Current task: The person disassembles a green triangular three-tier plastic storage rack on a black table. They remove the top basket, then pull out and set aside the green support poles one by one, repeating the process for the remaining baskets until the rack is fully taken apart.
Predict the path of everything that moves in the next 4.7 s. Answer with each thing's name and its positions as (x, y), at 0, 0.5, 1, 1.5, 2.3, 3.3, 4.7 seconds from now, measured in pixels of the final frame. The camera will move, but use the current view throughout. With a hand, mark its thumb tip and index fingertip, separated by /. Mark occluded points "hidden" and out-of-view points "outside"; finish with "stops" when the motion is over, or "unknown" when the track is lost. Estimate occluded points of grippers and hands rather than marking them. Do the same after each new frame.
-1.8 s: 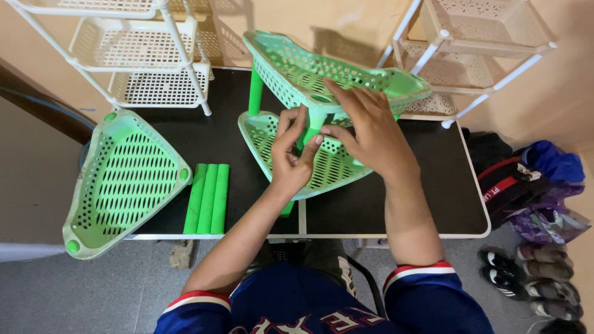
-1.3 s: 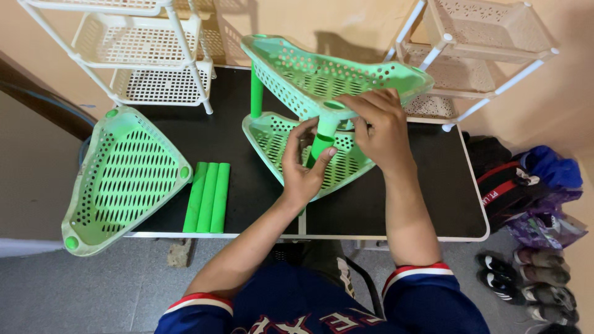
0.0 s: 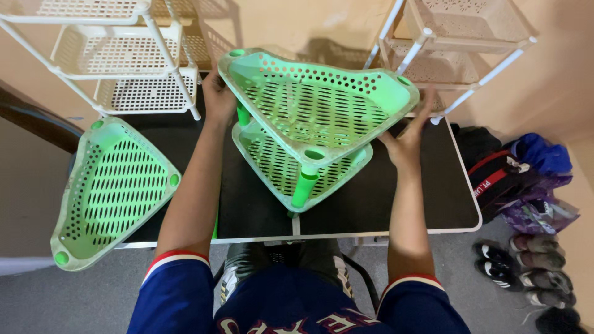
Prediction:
green triangular basket: (317, 107) (310, 97) (305, 89) (306, 63) (314, 55) (79, 131) (76, 199)
left hand: (240, 78)/(239, 62) (237, 69)/(233, 54) (227, 58)/(223, 43) (209, 36)/(195, 12) (183, 70)/(191, 50) outside outside
right hand: (368, 130)/(429, 82) (362, 118)/(389, 75) (358, 108)/(390, 62) (376, 80)/(395, 48) (387, 77)/(391, 37) (156, 125)/(141, 79) (116, 174)/(109, 163)

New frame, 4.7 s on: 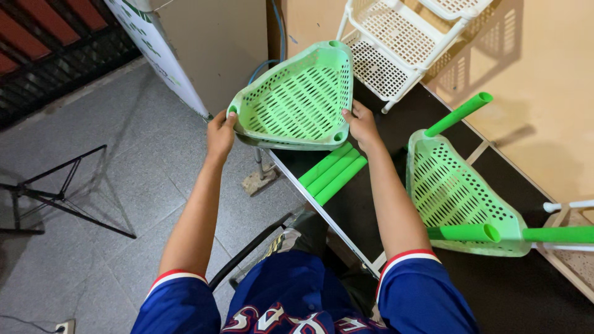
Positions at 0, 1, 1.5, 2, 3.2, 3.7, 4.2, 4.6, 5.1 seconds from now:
green triangular basket: (297, 100) (296, 102) (297, 102) (322, 103) stops
green triangular basket with feet: (455, 199) (455, 199) (455, 199) (455, 199) (455, 199) (479, 201) (475, 197) (511, 202) (549, 199)
green plastic pole: (461, 233) (461, 233) (461, 233) (461, 233) (461, 233) (485, 224) (533, 218) outside outside
green plastic pole: (560, 235) (560, 235) (560, 235) (560, 235) (560, 235) (586, 235) (564, 286) (516, 293) hidden
green plastic pole: (459, 114) (459, 114) (459, 114) (459, 114) (459, 114) (476, 111) (531, 129) outside outside
left hand: (233, 112)/(234, 108) (239, 114)/(237, 110) (237, 113)/(229, 106) (301, 105)/(287, 78) (473, 219)/(491, 212) (474, 257)/(477, 213) (502, 256)/(505, 206) (525, 258)/(544, 218) (534, 276)/(593, 246)
right hand: (342, 110)/(343, 99) (345, 109)/(346, 99) (345, 109)/(353, 93) (361, 113)/(373, 87) (509, 260)/(519, 238) (504, 238)/(505, 230) (556, 229)/(550, 217) outside (561, 276)/outside

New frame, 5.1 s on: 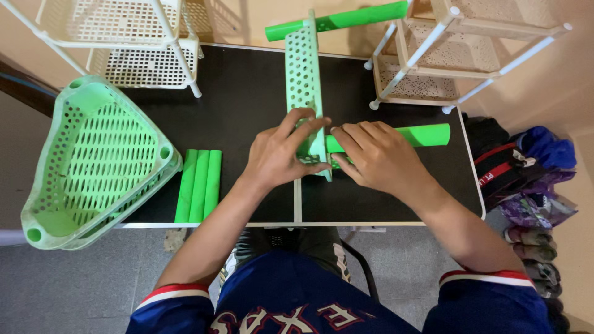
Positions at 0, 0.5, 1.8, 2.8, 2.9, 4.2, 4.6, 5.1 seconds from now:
green triangular basket with feet: (306, 93) (311, 94) (306, 117) (309, 114) (310, 119) stops
green plastic pole: (388, 138) (393, 137) (385, 140) (352, 144) (351, 144) (197, 168) (221, 178) (225, 190)
green plastic pole: (361, 16) (364, 22) (284, 26) (278, 36) (273, 38) stops
left hand: (327, 169)/(327, 120) (331, 168)/(332, 123) (300, 143)/(273, 125) (310, 156)/(285, 141) (307, 153)/(286, 138) (184, 202)/(170, 193) (204, 213)/(182, 198) (210, 218)/(196, 201)
right hand: (333, 157)/(336, 129) (338, 154)/(338, 132) (374, 123)/(378, 99) (355, 125)/(363, 105) (356, 125)/(363, 106) (180, 177)/(176, 163) (214, 178)/(222, 158) (220, 191)/(224, 168)

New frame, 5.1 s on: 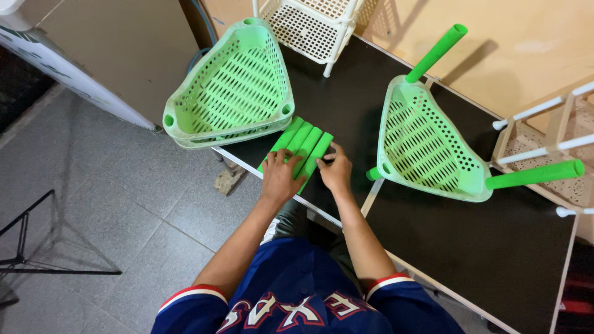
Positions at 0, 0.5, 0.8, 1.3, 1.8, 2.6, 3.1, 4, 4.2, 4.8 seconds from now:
green triangular basket with feet: (427, 146) (427, 146) (427, 146) (427, 146) (427, 146) (427, 146) (435, 145) (436, 131) (452, 119) (457, 143)
green plastic pole: (535, 175) (535, 175) (535, 175) (535, 175) (535, 175) (535, 175) (535, 175) (480, 154) (477, 136) (508, 134)
green plastic pole: (436, 54) (436, 54) (436, 54) (436, 54) (436, 54) (436, 54) (436, 54) (526, 84) (550, 127) (493, 216)
left hand: (303, 179)/(301, 157) (303, 179)/(302, 159) (303, 179)/(302, 160) (304, 178)/(303, 159) (307, 170)/(307, 153) (408, 169)/(418, 150) (419, 192)/(433, 183) (409, 139)/(430, 123) (421, 136)/(444, 117) (478, 169)/(476, 95)
right hand: (317, 161)/(331, 143) (317, 161)/(326, 145) (317, 160)/(326, 145) (319, 160)/(327, 146) (320, 157)/(328, 144) (431, 164)/(441, 151) (570, 191)/outside (541, 153)/(577, 128) (548, 137)/outside outside

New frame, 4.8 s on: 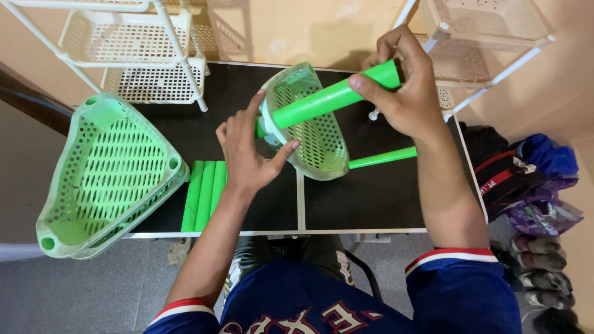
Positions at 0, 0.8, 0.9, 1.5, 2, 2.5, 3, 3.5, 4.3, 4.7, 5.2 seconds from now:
green triangular basket with feet: (306, 122) (323, 125) (324, 125) (322, 122) (327, 126) (327, 139) (336, 144) (344, 144) stops
green plastic pole: (336, 96) (399, 116) (402, 116) (423, 102) (412, 107) (363, 114) (344, 118) (338, 123) (257, 137) (199, 176) (198, 193)
green plastic pole: (382, 158) (381, 174) (382, 174) (390, 165) (398, 160) (432, 132) (433, 141) (433, 142) (429, 148) stops
left hand: (303, 144)/(260, 91) (337, 158)/(316, 97) (336, 158)/(318, 97) (326, 151)/(293, 92) (307, 143)/(270, 104) (301, 157)/(266, 133) (304, 170)/(272, 148) (295, 147)/(293, 135) (249, 169)/(242, 155) (197, 212)/(176, 197) (189, 221)/(175, 210)
right hand: (348, 77)/(378, 63) (340, 138)/(331, 112) (340, 137)/(331, 110) (350, 122)/(352, 76) (373, 109)/(369, 78) (360, 102)/(359, 81) (349, 100)/(352, 86) (343, 108)/(347, 92) (249, 130)/(251, 100) (193, 174)/(186, 137) (218, 176)/(194, 161)

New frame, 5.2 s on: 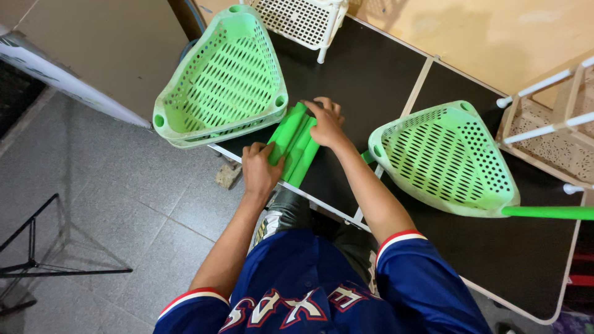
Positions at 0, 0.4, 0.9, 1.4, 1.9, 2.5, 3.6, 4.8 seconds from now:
green triangular basket with feet: (445, 161) (445, 161) (445, 161) (445, 161) (445, 161) (445, 161) (445, 161) (418, 129)
green plastic pole: (304, 160) (304, 160) (304, 160) (306, 154) (301, 147) (293, 143) (323, 138) (323, 138)
green plastic pole: (550, 212) (550, 212) (550, 212) (550, 212) (550, 212) (550, 212) (550, 212) (500, 188)
left hand: (281, 159)/(273, 142) (280, 158)/(272, 144) (286, 161)/(274, 151) (300, 187)/(288, 189) (293, 178)/(285, 180) (281, 173)/(273, 176) (335, 138)/(326, 140) (386, 142)/(389, 133)
right hand: (317, 128)/(303, 104) (316, 130)/(303, 108) (325, 130)/(315, 105) (324, 134)/(326, 122) (318, 126)/(321, 114) (309, 124)/(312, 112) (364, 124)/(370, 108) (543, 187)/(569, 177)

